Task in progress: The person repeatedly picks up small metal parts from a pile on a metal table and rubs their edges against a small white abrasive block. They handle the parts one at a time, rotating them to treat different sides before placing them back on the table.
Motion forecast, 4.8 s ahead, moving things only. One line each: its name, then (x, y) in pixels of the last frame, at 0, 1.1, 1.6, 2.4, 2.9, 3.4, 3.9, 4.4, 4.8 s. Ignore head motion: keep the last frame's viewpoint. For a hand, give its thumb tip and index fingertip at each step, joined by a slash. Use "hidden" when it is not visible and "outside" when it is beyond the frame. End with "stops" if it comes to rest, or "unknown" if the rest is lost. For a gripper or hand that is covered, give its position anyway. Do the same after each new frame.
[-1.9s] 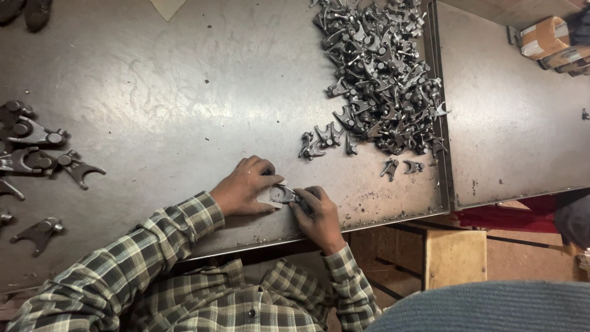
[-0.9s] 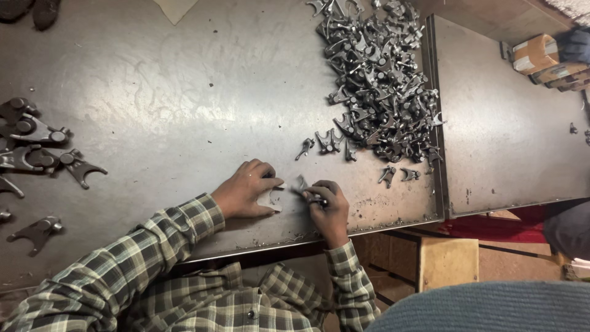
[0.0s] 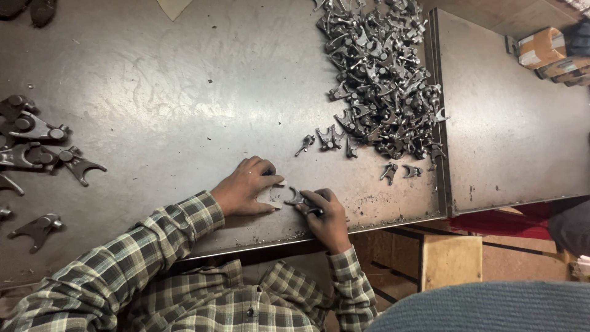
small metal shift fork: (305, 144) (305, 144) (309, 147) (302, 194) (288, 193) hidden hidden hidden hidden
small metal shift fork: (325, 140) (325, 140) (325, 140) (325, 140) (325, 140) (325, 140) (328, 160) (291, 192) (396, 198)
right hand: (300, 206)/(305, 191) (403, 169)/(407, 145) (318, 153)/(318, 142) (304, 202)/(311, 188) (347, 182)/(351, 172) outside outside outside outside

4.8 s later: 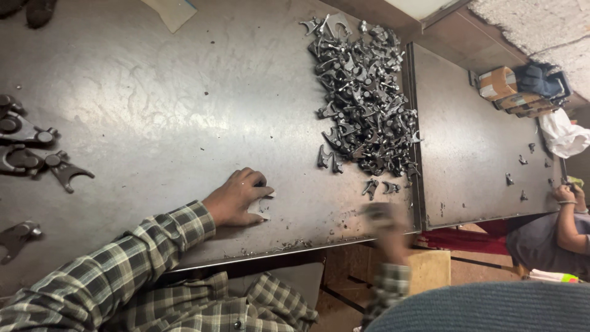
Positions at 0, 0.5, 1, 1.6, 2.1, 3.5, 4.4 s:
small metal shift fork: (323, 158) (323, 158) (294, 210) (276, 204) (274, 201) hidden hidden
small metal shift fork: (336, 165) (336, 165) (336, 165) (336, 165) (336, 165) (281, 207) (351, 224)
right hand: (567, 161)/(555, 176) (566, 168)/(551, 174) (291, 215)/(292, 204) (280, 212)/(280, 203) (277, 208)/(278, 199) (286, 215)/(286, 204) (502, 174)/(500, 164)

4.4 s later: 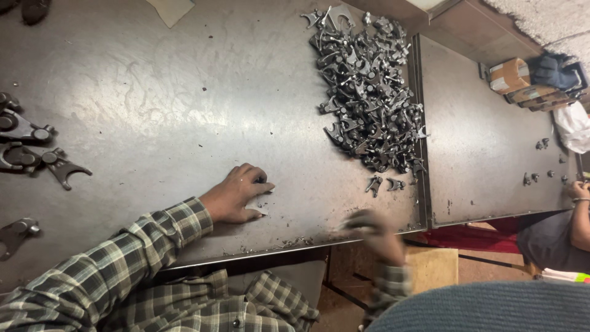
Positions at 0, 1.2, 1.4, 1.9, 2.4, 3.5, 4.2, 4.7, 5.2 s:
small metal shift fork: hidden (287, 171) (295, 201) (290, 204) (277, 205) (306, 219) hidden hidden hidden
small metal shift fork: hidden hidden hidden hidden hidden (292, 207) (277, 202) (289, 200) (277, 202)
right hand: (513, 171)/(511, 160) (290, 174)/(289, 163) (321, 178)/(325, 169) (290, 210)/(296, 199) (282, 213)/(285, 199) (293, 216)/(299, 206) (278, 213)/(282, 193) (292, 203)/(295, 193) (278, 208)/(283, 195)

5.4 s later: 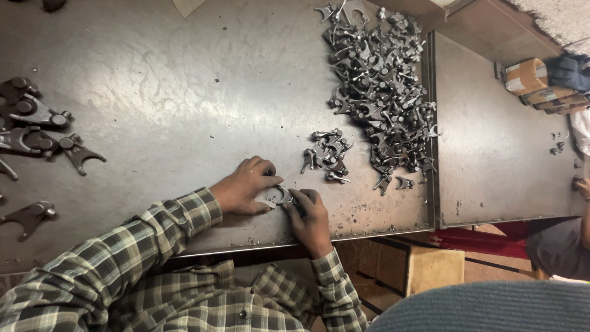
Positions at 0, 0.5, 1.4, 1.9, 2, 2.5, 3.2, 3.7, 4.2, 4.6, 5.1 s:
small metal shift fork: (284, 197) (308, 191) (82, 144) stops
small metal shift fork: hidden hidden (312, 158) (302, 180) (302, 183) (286, 195) (285, 196) (332, 181) (319, 207) (309, 210) hidden
small metal shift fork: hidden hidden hidden hidden hidden hidden hidden hidden (304, 194) (289, 196) (294, 199)
right hand: (286, 204)/(291, 189) (304, 197)/(306, 186) (312, 153)/(319, 163) (306, 187)/(311, 174) (302, 190)/(310, 178) (289, 203)/(294, 190) (287, 205)/(291, 189) (316, 175)/(328, 170) (304, 203)/(309, 196) (295, 206)/(293, 198) (306, 212)/(299, 200)

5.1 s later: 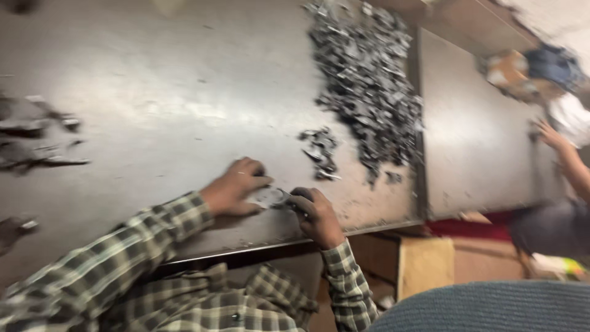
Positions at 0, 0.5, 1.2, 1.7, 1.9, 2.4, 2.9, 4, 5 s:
small metal shift fork: hidden hidden (322, 191) (289, 198) (278, 195) (286, 196) hidden hidden hidden
small metal shift fork: hidden hidden hidden (328, 165) (328, 165) (328, 165) (320, 184) (335, 174) (279, 200)
right hand: (296, 211)/(289, 198) (434, 177)/(454, 164) (319, 197)/(323, 183) (288, 205)/(295, 191) (281, 202)/(286, 189) (291, 200)/(295, 188) (319, 189)/(326, 179) (325, 168)/(328, 163) (295, 210)/(287, 191)

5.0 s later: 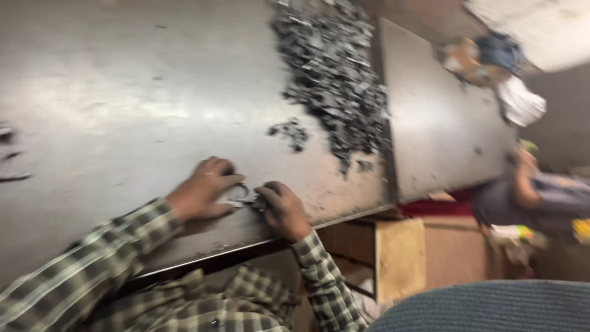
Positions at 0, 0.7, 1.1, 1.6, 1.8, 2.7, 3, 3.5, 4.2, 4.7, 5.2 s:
handful of metal shift forks: (289, 134) (289, 134) (289, 134) (289, 134) (289, 134) (289, 134) (289, 134) (289, 134) (289, 134) (289, 134) (281, 120)
white notched block: (229, 196) (227, 197) (225, 198) (225, 197) (223, 201) (227, 199) (230, 198) (230, 198) (230, 198) (216, 176) (219, 185)
left hand: (233, 212)/(241, 178) (229, 211)/(240, 177) (225, 212)/(239, 177) (224, 211)/(236, 178) (222, 209)/(232, 178) outside/(386, 236) outside/(412, 275) (353, 325)/(373, 291) (268, 243)/(279, 217) (210, 195)/(209, 154) (219, 202)/(217, 167)
right hand: (268, 206)/(259, 188) (406, 202)/(452, 203) outside/(493, 303) (398, 301)/(426, 281) (327, 210)/(348, 198) (274, 194)/(286, 187) (284, 187)/(297, 179) (276, 187)/(291, 180) (269, 179)/(284, 170) (259, 179)/(271, 168) (263, 112)/(275, 103)

